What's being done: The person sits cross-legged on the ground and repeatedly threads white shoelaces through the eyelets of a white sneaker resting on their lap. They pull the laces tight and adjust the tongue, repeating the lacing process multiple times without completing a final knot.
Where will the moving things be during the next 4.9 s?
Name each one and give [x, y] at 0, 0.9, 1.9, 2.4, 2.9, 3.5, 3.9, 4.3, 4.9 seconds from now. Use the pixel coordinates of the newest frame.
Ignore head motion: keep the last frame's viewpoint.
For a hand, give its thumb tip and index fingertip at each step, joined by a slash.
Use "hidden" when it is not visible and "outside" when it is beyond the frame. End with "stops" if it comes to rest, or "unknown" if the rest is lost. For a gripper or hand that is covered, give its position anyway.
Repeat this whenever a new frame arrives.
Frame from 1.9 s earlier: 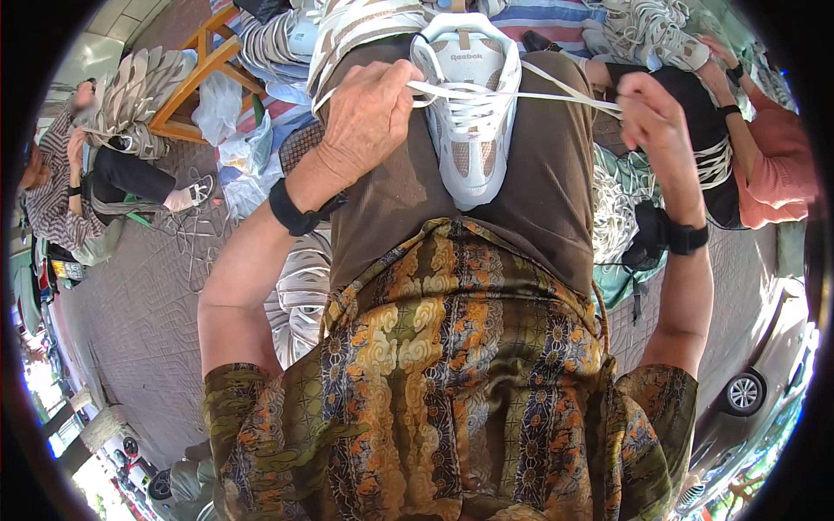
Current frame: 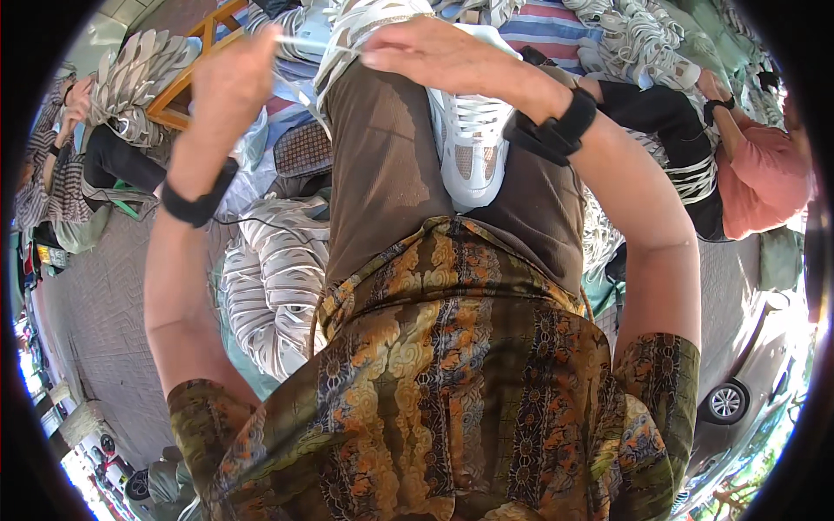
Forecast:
white shoelace: [306, 44] [547, 105] [479, 110] [478, 111] [478, 112] [483, 120] [563, 123] [454, 93] [445, 96]
left hand: [267, 46]/[281, 28] [412, 82]/[425, 72] [443, 76]/[452, 54] [458, 79]/[454, 55] [459, 78]/[459, 59] [465, 91]/[463, 82] [456, 99]/[459, 86] [333, 97]/[332, 84] [392, 128]/[404, 97]
right hand: [368, 57]/[378, 55] [669, 107]/[661, 101] [502, 96]/[504, 94] [509, 98]/[505, 93] [497, 93]/[499, 91] [498, 103]/[494, 98] [483, 105]/[476, 96] [544, 76]/[533, 73] [519, 64]/[500, 67]

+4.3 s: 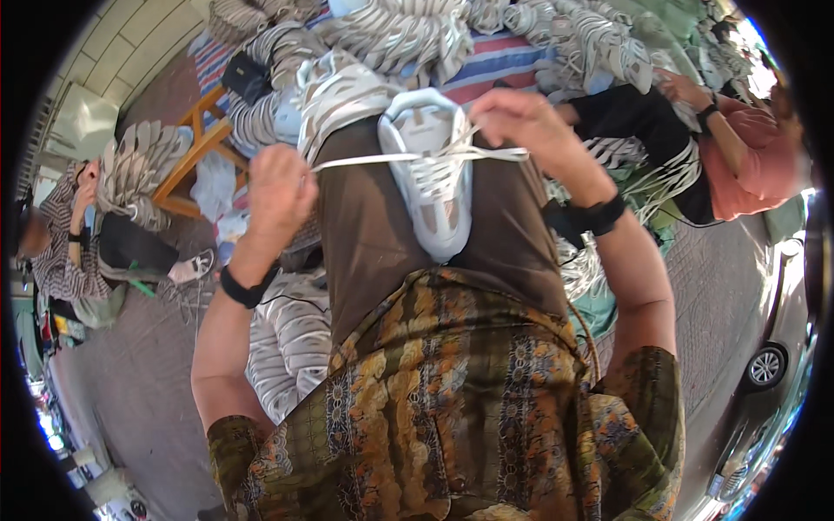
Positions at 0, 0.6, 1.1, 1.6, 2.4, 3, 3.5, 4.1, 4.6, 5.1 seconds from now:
white shoelace: [410, 158] [403, 163] [379, 163] [362, 170] [438, 148] [564, 91] [580, 127] [700, 164] [398, 399] [395, 286]
left hand: [309, 183]/[305, 172] [364, 201]/[368, 172] [278, 205]/[284, 194] [216, 244]/[214, 234] [346, 191]/[354, 176] [459, 130]/[485, 116] [414, 160]/[440, 149] unknown
right hand: [480, 122]/[471, 122] [441, 126]/[429, 132] [431, 131]/[424, 134] [444, 127]/[439, 121] [508, 104]/[493, 100] [759, 96]/[723, 48] [785, 159]/[768, 147] unknown

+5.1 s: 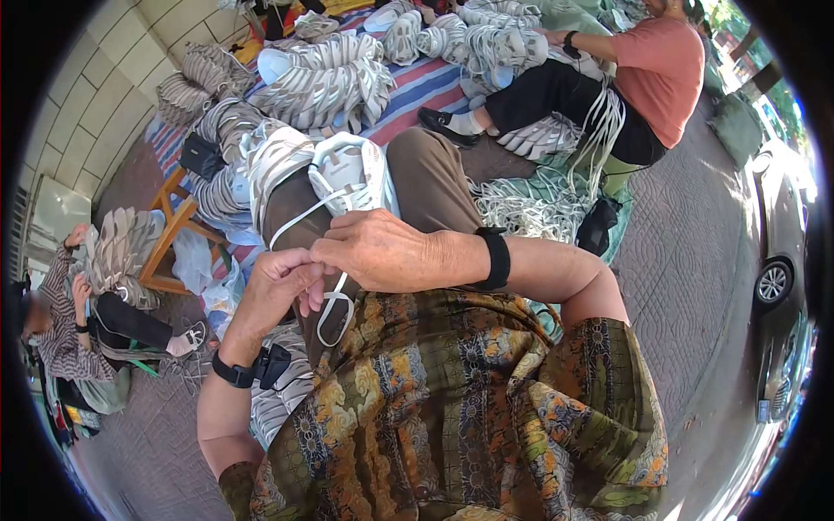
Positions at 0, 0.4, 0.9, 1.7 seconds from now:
white sneaker: [354, 189] [359, 209] stops
white shoelace: [336, 297] [346, 262] stops
left hand: [317, 262]/[328, 271] [321, 200]/[324, 210] [337, 200]/[336, 200] [335, 199]/[332, 200]
right hand: [343, 265]/[324, 255] [380, 183]/[376, 178] stops

